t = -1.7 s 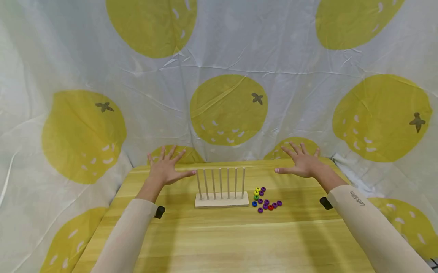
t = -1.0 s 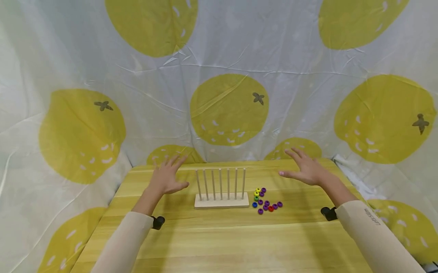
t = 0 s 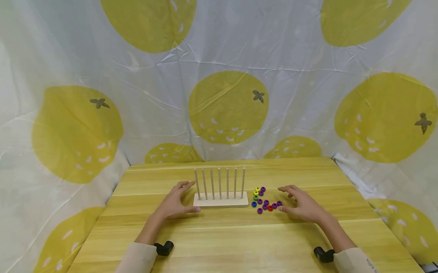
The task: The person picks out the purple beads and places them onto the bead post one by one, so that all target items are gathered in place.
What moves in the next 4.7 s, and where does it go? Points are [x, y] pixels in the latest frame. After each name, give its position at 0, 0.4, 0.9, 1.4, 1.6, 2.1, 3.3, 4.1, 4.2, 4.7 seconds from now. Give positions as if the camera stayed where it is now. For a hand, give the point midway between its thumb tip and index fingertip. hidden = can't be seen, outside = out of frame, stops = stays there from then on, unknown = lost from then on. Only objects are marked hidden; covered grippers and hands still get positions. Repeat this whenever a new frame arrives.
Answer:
purple bead: [279, 203] [279, 203] [279, 203] [279, 203] [280, 203] [280, 203] [263, 180] [233, 168] [230, 166] [217, 163]
right hand: [275, 200] [274, 204] [274, 205] [274, 205] [275, 205] [275, 205] [257, 183] [227, 170] [224, 169] [209, 166]

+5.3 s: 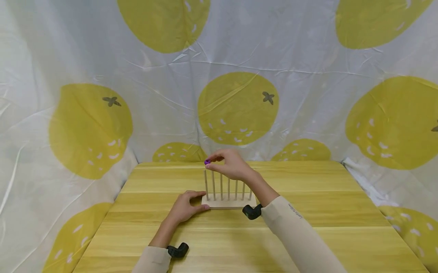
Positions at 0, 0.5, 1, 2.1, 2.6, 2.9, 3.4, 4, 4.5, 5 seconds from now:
purple bead: [207, 162] [205, 165] [206, 179] [208, 199] stops
right hand: [202, 165] [199, 170] [200, 173] [215, 167] [245, 165] [261, 172] [276, 189] [280, 204] [278, 208] [276, 210]

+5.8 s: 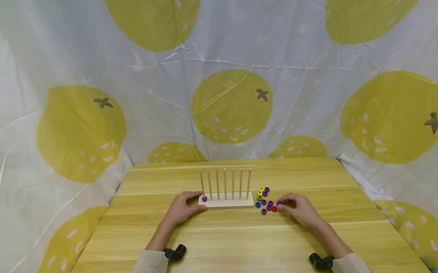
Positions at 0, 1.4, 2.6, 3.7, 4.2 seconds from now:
purple bead: [279, 203] [263, 172] [220, 163] [200, 166] [200, 168]
right hand: [274, 205] [257, 175] [214, 166] [194, 170] [194, 170]

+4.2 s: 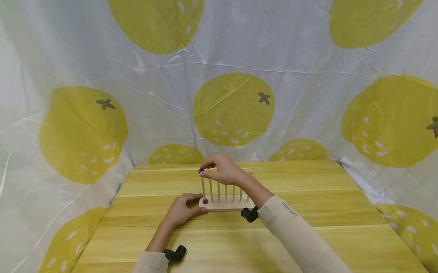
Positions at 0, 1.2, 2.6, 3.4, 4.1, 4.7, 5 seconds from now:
purple bead: [201, 171] [206, 197] stops
right hand: [195, 174] [206, 168] [269, 185] [269, 198] [268, 202] stops

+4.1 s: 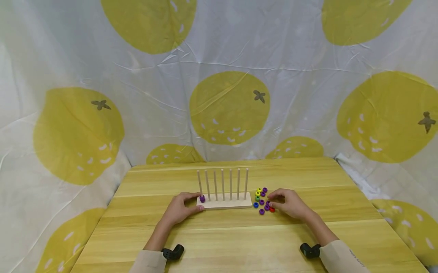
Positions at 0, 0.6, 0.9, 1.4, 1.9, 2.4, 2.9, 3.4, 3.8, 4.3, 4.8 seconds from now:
purple bead: [268, 203] [268, 203] [268, 203] [268, 200] [268, 190] [265, 178] [250, 165] [226, 162] [209, 164] [199, 167] [198, 170]
right hand: [265, 202] [264, 204] [263, 204] [264, 202] [264, 192] [260, 180] [244, 169] [220, 165] [203, 167] [192, 171] [192, 173]

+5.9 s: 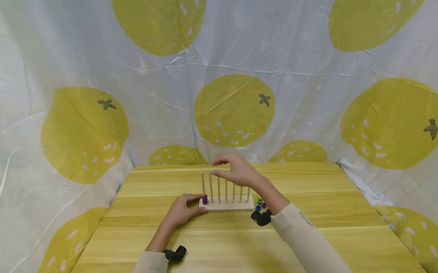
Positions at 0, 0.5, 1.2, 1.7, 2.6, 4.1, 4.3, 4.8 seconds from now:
purple bead: [268, 193] [268, 193] [268, 193] [268, 193] [268, 193] [270, 186] [269, 183] [269, 172]
right hand: [207, 170] [234, 166] [263, 177] [266, 185] [264, 193] [265, 189] [264, 186] [264, 173]

